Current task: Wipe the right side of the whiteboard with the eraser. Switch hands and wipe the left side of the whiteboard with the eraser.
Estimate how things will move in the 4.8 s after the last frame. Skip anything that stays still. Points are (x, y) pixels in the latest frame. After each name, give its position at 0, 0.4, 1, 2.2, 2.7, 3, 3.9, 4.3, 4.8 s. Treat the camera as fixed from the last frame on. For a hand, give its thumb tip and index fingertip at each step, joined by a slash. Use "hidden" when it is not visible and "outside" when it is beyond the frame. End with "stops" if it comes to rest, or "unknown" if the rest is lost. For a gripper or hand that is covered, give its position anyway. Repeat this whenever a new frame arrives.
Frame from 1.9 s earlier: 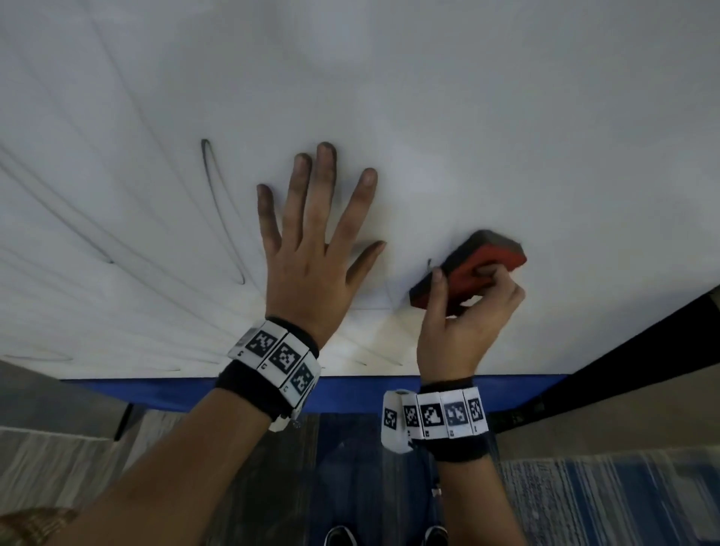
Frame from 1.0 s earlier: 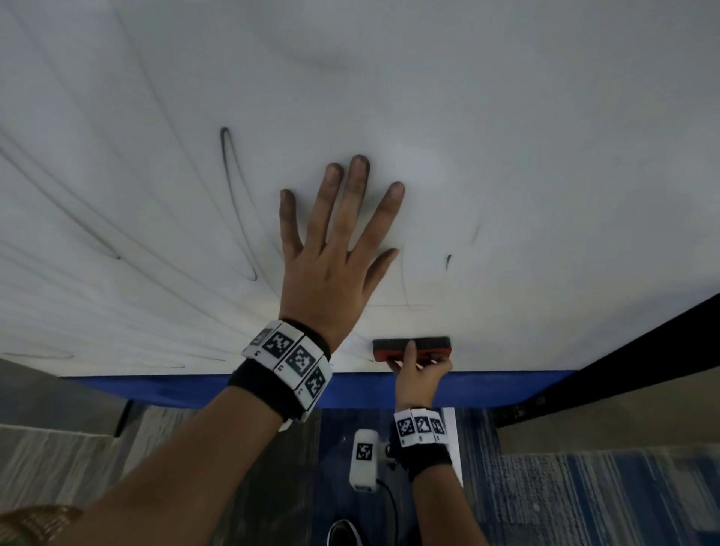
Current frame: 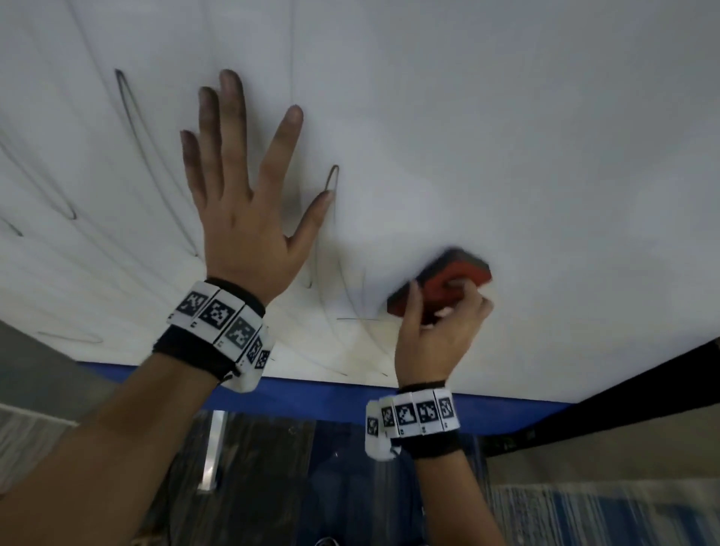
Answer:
red whiteboard eraser: (440, 286) (372, 385) (375, 363) (344, 142) hidden hidden hidden hidden hidden
left hand: (323, 185)/(284, 116) (323, 187)/(278, 127) (322, 186)/(279, 133) (238, 171)/(265, 90) unknown
right hand: (415, 283)/(450, 279) (367, 382)/(377, 379) (373, 355)/(391, 362) (316, 167)/(342, 144) unknown

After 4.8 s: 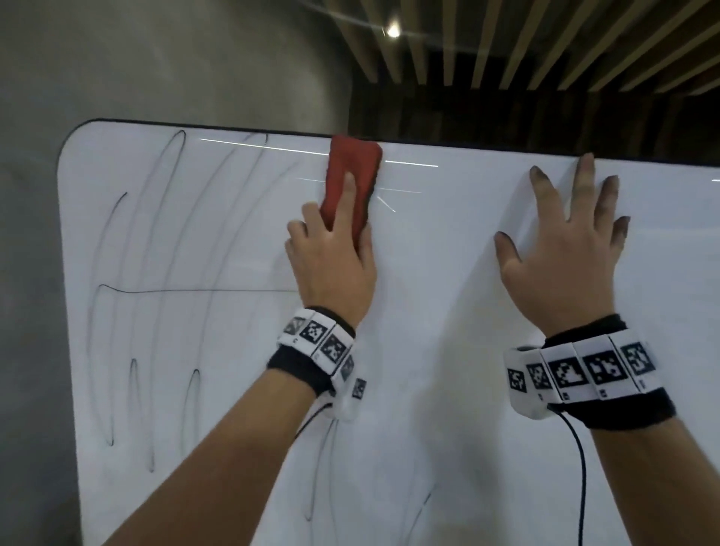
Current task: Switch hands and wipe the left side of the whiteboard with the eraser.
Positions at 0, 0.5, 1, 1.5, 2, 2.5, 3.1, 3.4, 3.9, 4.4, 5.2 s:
red whiteboard eraser: (351, 188) (229, 151) (263, 192) (304, 245) (178, 185) (131, 139) (241, 199) (66, 219) (98, 231) (116, 277) (151, 251)
left hand: (363, 226)/(343, 179) (258, 180)/(220, 150) (289, 219)/(254, 184) (328, 277)/(299, 237) (207, 213)/(170, 186) (164, 164)/(131, 142) (251, 236)/(233, 195) (93, 239)/(54, 221) (127, 249)/(90, 223) (137, 299)/(102, 272) (177, 273)/(140, 245)
right hand: (504, 237)/(545, 174) (441, 218)/(459, 152) (404, 213)/(424, 152) (415, 220)/(429, 159) (412, 238)/(426, 176) (314, 251)/(313, 191) (301, 261)/(304, 202) (284, 281)/(284, 225) (284, 287)/(287, 231) (281, 314)/(285, 242) (286, 324)/(289, 253)

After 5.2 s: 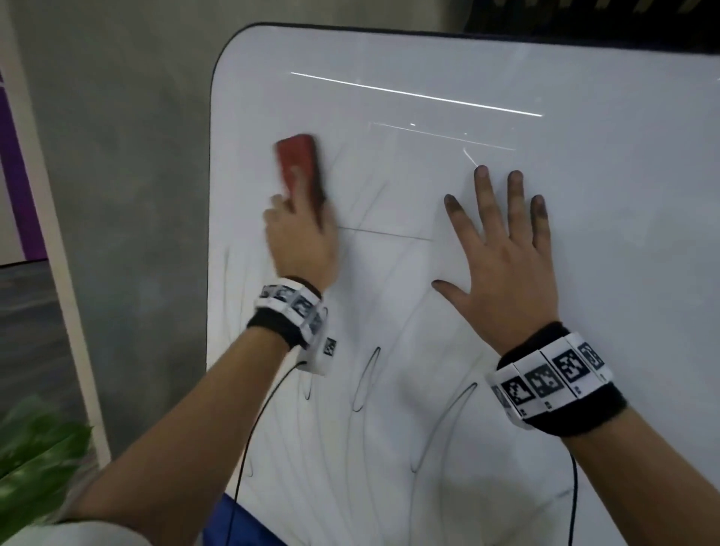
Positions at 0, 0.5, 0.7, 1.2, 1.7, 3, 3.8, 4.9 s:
red whiteboard eraser: (302, 179) (379, 208) (377, 208) (376, 216) (448, 266) (576, 393) outside outside
left hand: (324, 205)/(291, 170) (388, 240)/(366, 198) (383, 240)/(365, 198) (404, 243)/(370, 207) (456, 302)/(444, 258) (580, 435)/(574, 384) outside/(503, 534) outside
right hand: (438, 277)/(461, 196) (482, 289)/(534, 195) (484, 288)/(539, 198) (533, 304)/(583, 211) (605, 379)/(662, 312) outside (717, 530)/outside outside

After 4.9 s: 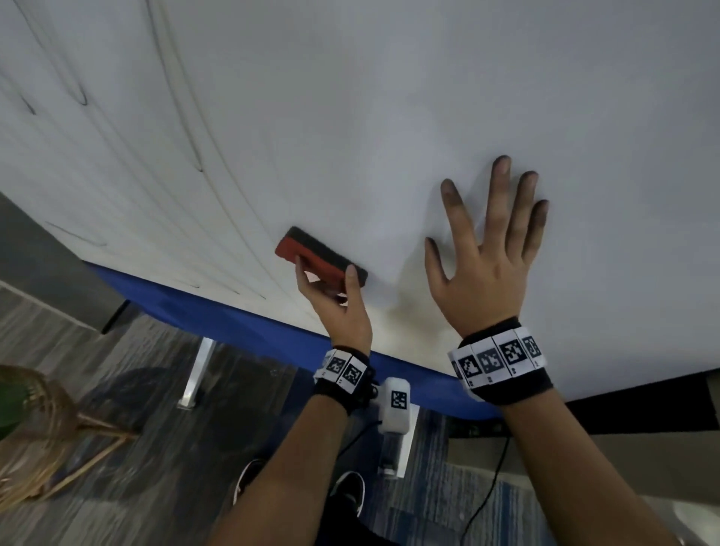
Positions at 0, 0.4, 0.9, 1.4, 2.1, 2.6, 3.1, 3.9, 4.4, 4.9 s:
red whiteboard eraser: (322, 260) (329, 342) (271, 228) (264, 141) (113, 55) (136, 18) outside outside outside outside
left hand: (348, 277)/(304, 269) (333, 329)/(314, 338) (302, 247)/(253, 233) (302, 178)/(247, 132) (169, 82)/(79, 37) (194, 73)/outside outside outside outside outside
right hand: (439, 229)/(460, 181) (436, 244)/(456, 200) (432, 246)/(451, 201) (437, 173)/(453, 117) (417, 138)/(447, 61) (390, 167)/(416, 108) outside outside outside outside

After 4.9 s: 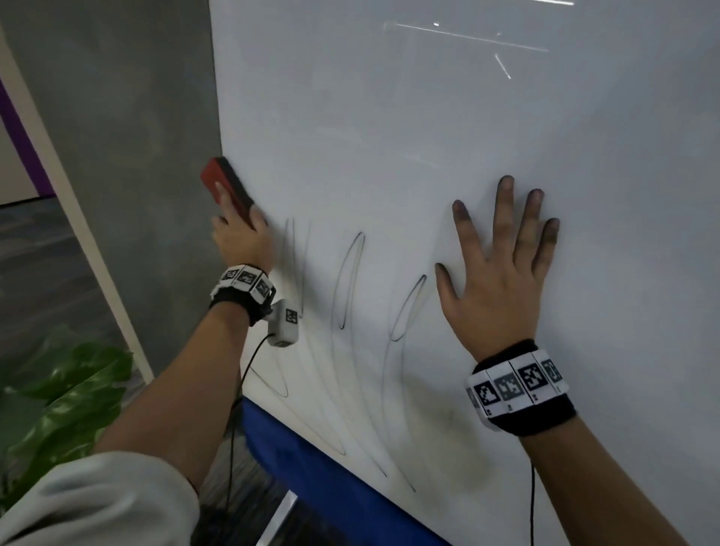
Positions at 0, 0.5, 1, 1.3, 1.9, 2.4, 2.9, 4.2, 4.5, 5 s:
red whiteboard eraser: (229, 193) (220, 242) (246, 250) (267, 245) (253, 262) (283, 299) (300, 208) (399, 277) (443, 316) (390, 363)
left hand: (255, 208)/(219, 187) (237, 253)/(206, 239) (264, 262)/(230, 244) (285, 265)/(251, 239) (272, 280)/(239, 255) (301, 317)/(270, 293) (321, 223)/(280, 195) (414, 302)/(387, 262) (466, 344)/(437, 303) (416, 370)/(373, 351)
right hand: (446, 258)/(468, 199) (437, 260)/(464, 206) (434, 261)/(463, 208) (435, 265)/(460, 212) (437, 270)/(459, 219) (434, 276)/(453, 225) (433, 281)/(450, 229) (501, 358)/(532, 305) (514, 375)/(543, 324) (519, 384)/(541, 335)

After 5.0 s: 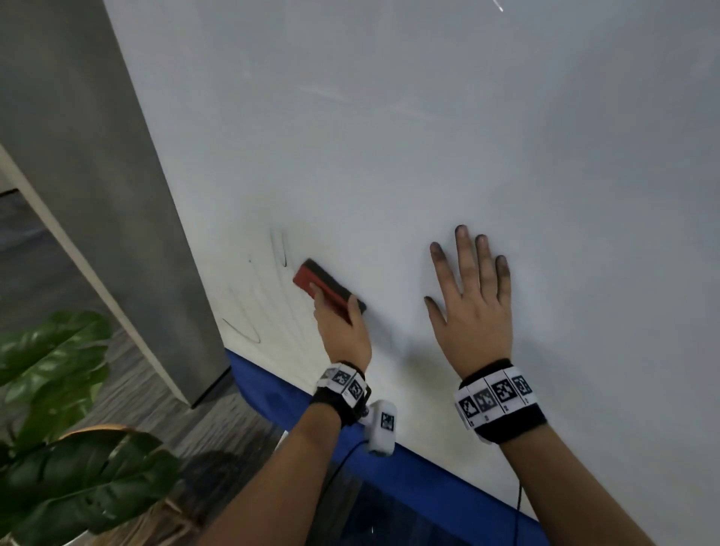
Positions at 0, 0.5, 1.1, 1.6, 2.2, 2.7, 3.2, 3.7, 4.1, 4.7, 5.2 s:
red whiteboard eraser: (330, 292) (286, 216) (236, 240) (330, 277) (392, 310) (380, 423) (340, 327) (334, 370) (329, 390) (296, 293) (268, 296)
left hand: (352, 295)/(315, 284) (308, 231)/(269, 211) (253, 250)/(220, 238) (350, 292)/(316, 270) (419, 329)/(379, 305) (389, 418)/(364, 421) (359, 340)/(329, 331) (346, 369)/(319, 370) (337, 387)/(311, 391) (316, 308)/(284, 292) (284, 304)/(256, 295)
right hand: (436, 293)/(444, 241) (435, 299)/(441, 249) (420, 297)/(432, 250) (421, 304)/(429, 257) (497, 383)/(470, 337) (490, 420)/(470, 378) (478, 420)/(460, 378) (456, 378)/(440, 346) (397, 340)/(379, 303) (351, 296)/(337, 256) (339, 291)/(328, 249)

